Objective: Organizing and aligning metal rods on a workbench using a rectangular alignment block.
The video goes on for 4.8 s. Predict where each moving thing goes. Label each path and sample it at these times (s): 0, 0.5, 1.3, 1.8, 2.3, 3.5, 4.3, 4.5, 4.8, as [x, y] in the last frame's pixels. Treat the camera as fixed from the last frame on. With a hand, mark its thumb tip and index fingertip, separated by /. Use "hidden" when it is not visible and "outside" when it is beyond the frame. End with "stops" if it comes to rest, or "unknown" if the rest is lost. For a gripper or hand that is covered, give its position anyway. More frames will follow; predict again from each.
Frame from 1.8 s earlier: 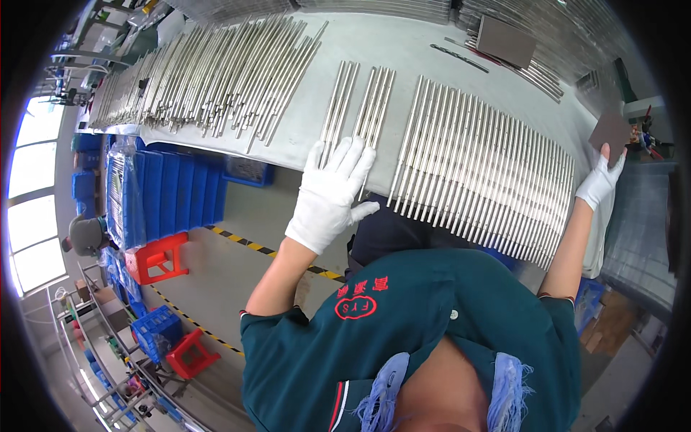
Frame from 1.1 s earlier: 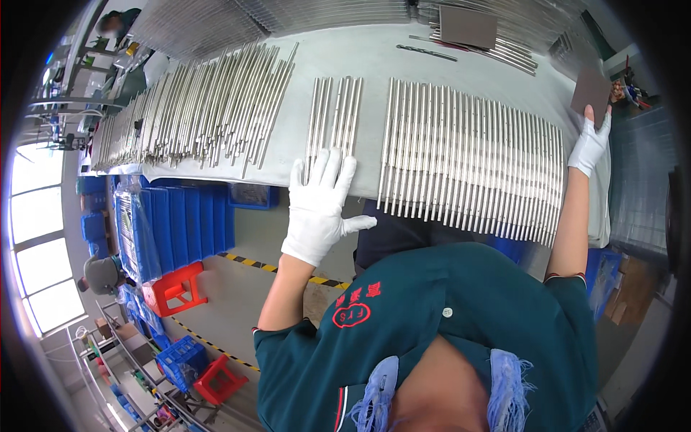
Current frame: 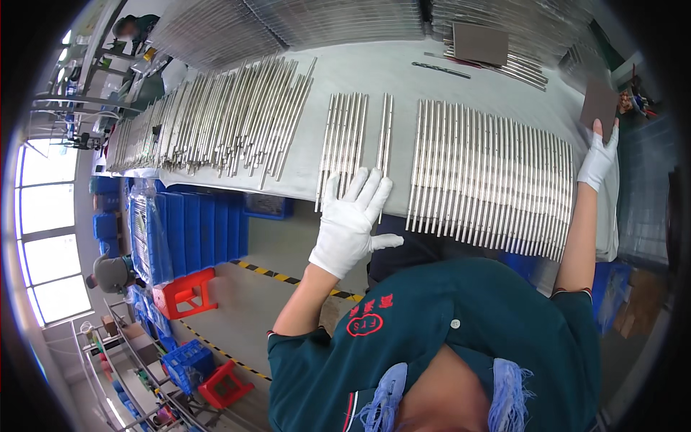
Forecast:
brown rectangular block: [599, 106] [599, 106] [598, 106] [598, 106] [599, 106] [600, 105] [432, 143] [466, 139] [465, 135]
wide row of metal rods: [491, 175] [491, 175] [491, 175] [491, 175] [508, 180] [499, 183] stops
left hand: [399, 243]/[387, 177] [404, 244]/[393, 181] [417, 249]/[420, 190] [430, 253]/[436, 191] [435, 254]/[445, 197] [414, 245]/[409, 181] [430, 224]/[435, 175] stops
right hand: [598, 118]/[614, 116] [597, 117]/[614, 117] [597, 117]/[613, 116] [598, 117]/[613, 117] [597, 117]/[613, 117] [597, 117]/[614, 115] [466, 155]/[439, 128] [489, 152]/[463, 123] [488, 148]/[462, 118]

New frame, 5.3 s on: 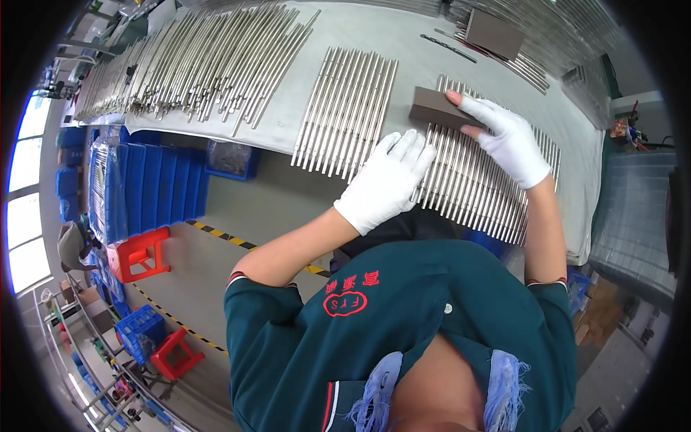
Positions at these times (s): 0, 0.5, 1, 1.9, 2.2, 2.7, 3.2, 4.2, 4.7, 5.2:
brown rectangular block: [443, 110] [435, 52] [418, 44] [538, 124] [502, 127] [472, 127] [454, 120] [599, 129] [593, 124] [592, 123]
wide row of metal rods: [484, 167] [484, 167] [484, 167] [484, 167] [484, 167] [484, 167] [484, 167] [498, 168] [506, 173] [506, 173]
left hand: [410, 182]/[428, 147] [405, 198]/[430, 145] [418, 216]/[423, 154] [409, 219]/[415, 156] [415, 209]/[438, 157] [420, 205]/[439, 156] [420, 204]/[437, 158] [436, 227]/[456, 170] [408, 220]/[429, 166] [432, 232]/[457, 181]
right hand: [470, 133]/[454, 97] [463, 69]/[458, 33] [437, 58]/[440, 30] [541, 150]/[561, 122] [509, 158]/[526, 115] [486, 146]/[472, 107] [482, 144]/[467, 108] [590, 136]/[611, 145] [584, 133]/[606, 139] [583, 132]/[604, 136]

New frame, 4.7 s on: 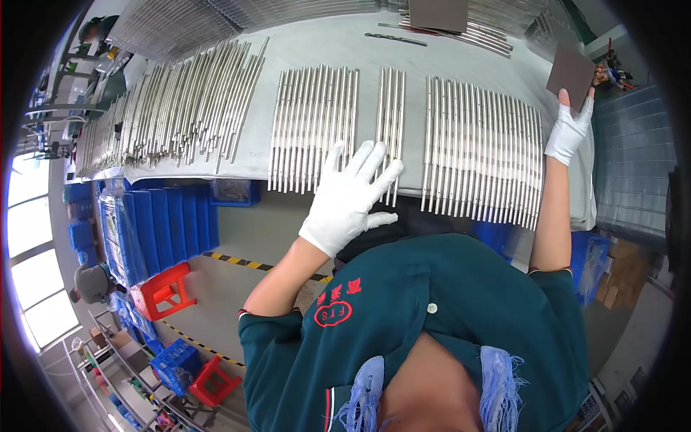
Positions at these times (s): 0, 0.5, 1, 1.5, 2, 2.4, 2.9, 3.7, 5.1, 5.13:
brown rectangular block: [570, 75] [569, 74] [567, 73] [563, 71] [564, 71] [566, 74] [573, 79] [568, 74] [484, 121] [494, 122]
wide row of metal rods: [483, 149] [483, 149] [483, 149] [482, 153] [496, 156] [490, 156] [490, 157] [502, 161] stops
left hand: [392, 219]/[399, 161] [419, 226]/[433, 170] [396, 225]/[400, 163] [427, 231]/[453, 178] [399, 226]/[413, 167] [432, 232]/[455, 178] [439, 232]/[464, 172] [443, 228]/[450, 159] [461, 217]/[470, 160] [460, 216]/[470, 160]
right hand: [562, 87]/[589, 87] [560, 86]/[585, 85] [559, 86]/[586, 85] [556, 84]/[582, 81] [556, 85]/[581, 82] [560, 86]/[585, 86] [567, 91]/[586, 93] [562, 87]/[584, 86] [511, 141]/[494, 106] [519, 142]/[504, 107]

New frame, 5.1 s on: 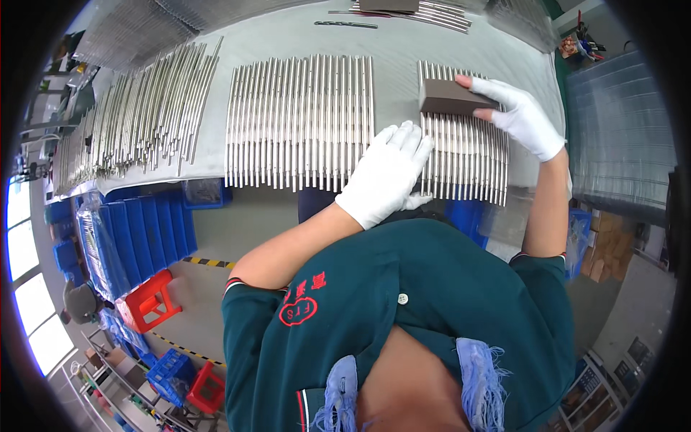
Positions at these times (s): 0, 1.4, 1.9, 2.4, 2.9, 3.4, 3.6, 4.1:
brown rectangular block: [453, 98] [537, 50] [536, 50] [482, 93] [486, 111] [459, 95] [555, 54] [533, 53]
left hand: [425, 197]/[429, 138] [388, 212]/[410, 156] [415, 212]/[435, 153] [450, 200]/[452, 134] [453, 206]/[453, 135] [452, 201]/[451, 136] [449, 201]/[453, 138] [450, 217]/[482, 173]
right hand: [482, 116]/[463, 82] [532, 64]/[558, 60] [531, 64]/[556, 59] [501, 115]/[505, 79] [496, 129]/[486, 95] [487, 109]/[488, 70] [547, 66]/[572, 56] [531, 65]/[556, 58]

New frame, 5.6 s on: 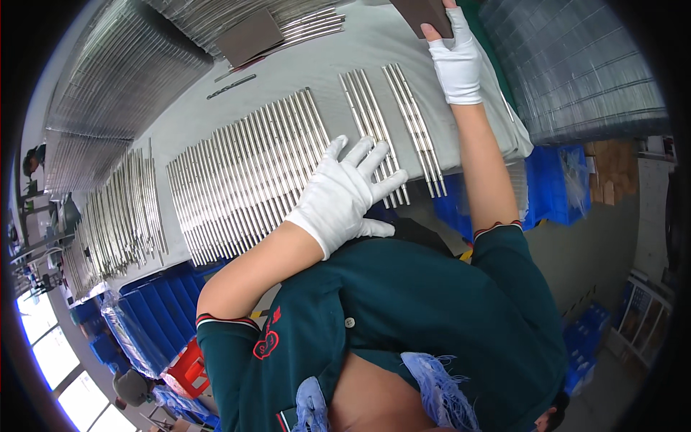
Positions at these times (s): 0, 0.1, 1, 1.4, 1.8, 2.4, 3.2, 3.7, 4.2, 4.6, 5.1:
brown rectangular block: [423, 14] [421, 14] [418, 8] [423, 7] [429, 7] [422, 7] [368, 105] [331, 125] hidden [441, 50] [441, 50]
wide row of metal rods: [416, 130] [416, 130] [274, 173] stops
left hand: [390, 231]/[406, 168] [392, 230]/[407, 167] [417, 219]/[427, 176] [428, 212]/[435, 171] [417, 210]/[423, 168] [371, 208]/[363, 161] [380, 216]/[366, 174] [383, 218]/[368, 175] [381, 216]/[367, 173] [381, 213]/[367, 176] [294, 204]/[266, 173]
right hand: [426, 28]/[447, 2] [426, 29]/[446, 2] [425, 27]/[445, 1] [428, 25]/outside [432, 25]/[465, 0] [423, 27]/outside [391, 108]/[368, 74] [359, 130]/[326, 106] unknown

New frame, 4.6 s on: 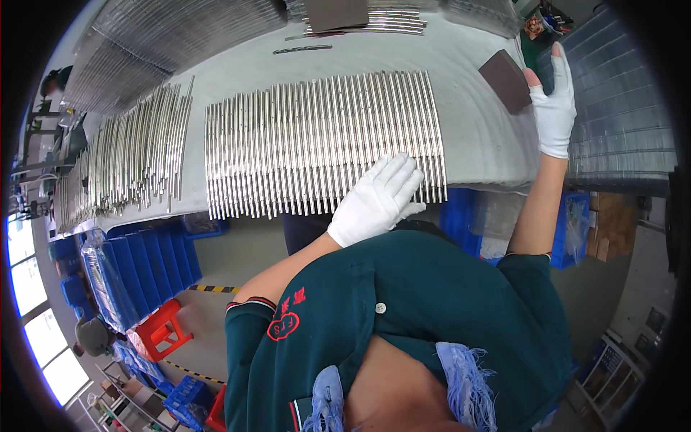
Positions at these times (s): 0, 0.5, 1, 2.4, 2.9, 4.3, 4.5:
brown rectangular block: [507, 81] [507, 81] [507, 81] [507, 81] [507, 81] [417, 101] [411, 99]
wide row of metal rods: [325, 143] [327, 145] [335, 144] [359, 140] stops
left hand: [419, 209]/[417, 171] [342, 177]/[326, 138] [321, 172]/[299, 137] [290, 135]/[245, 122] [345, 214]/[312, 157] [370, 212]/[376, 172] [376, 222]/[379, 179]
right hand: [520, 67]/[542, 42] [357, 105]/[350, 53] [402, 115]/[383, 71] [424, 136]/[412, 87] [391, 223]/[379, 168] [432, 133]/[430, 88] [430, 125]/[426, 80]

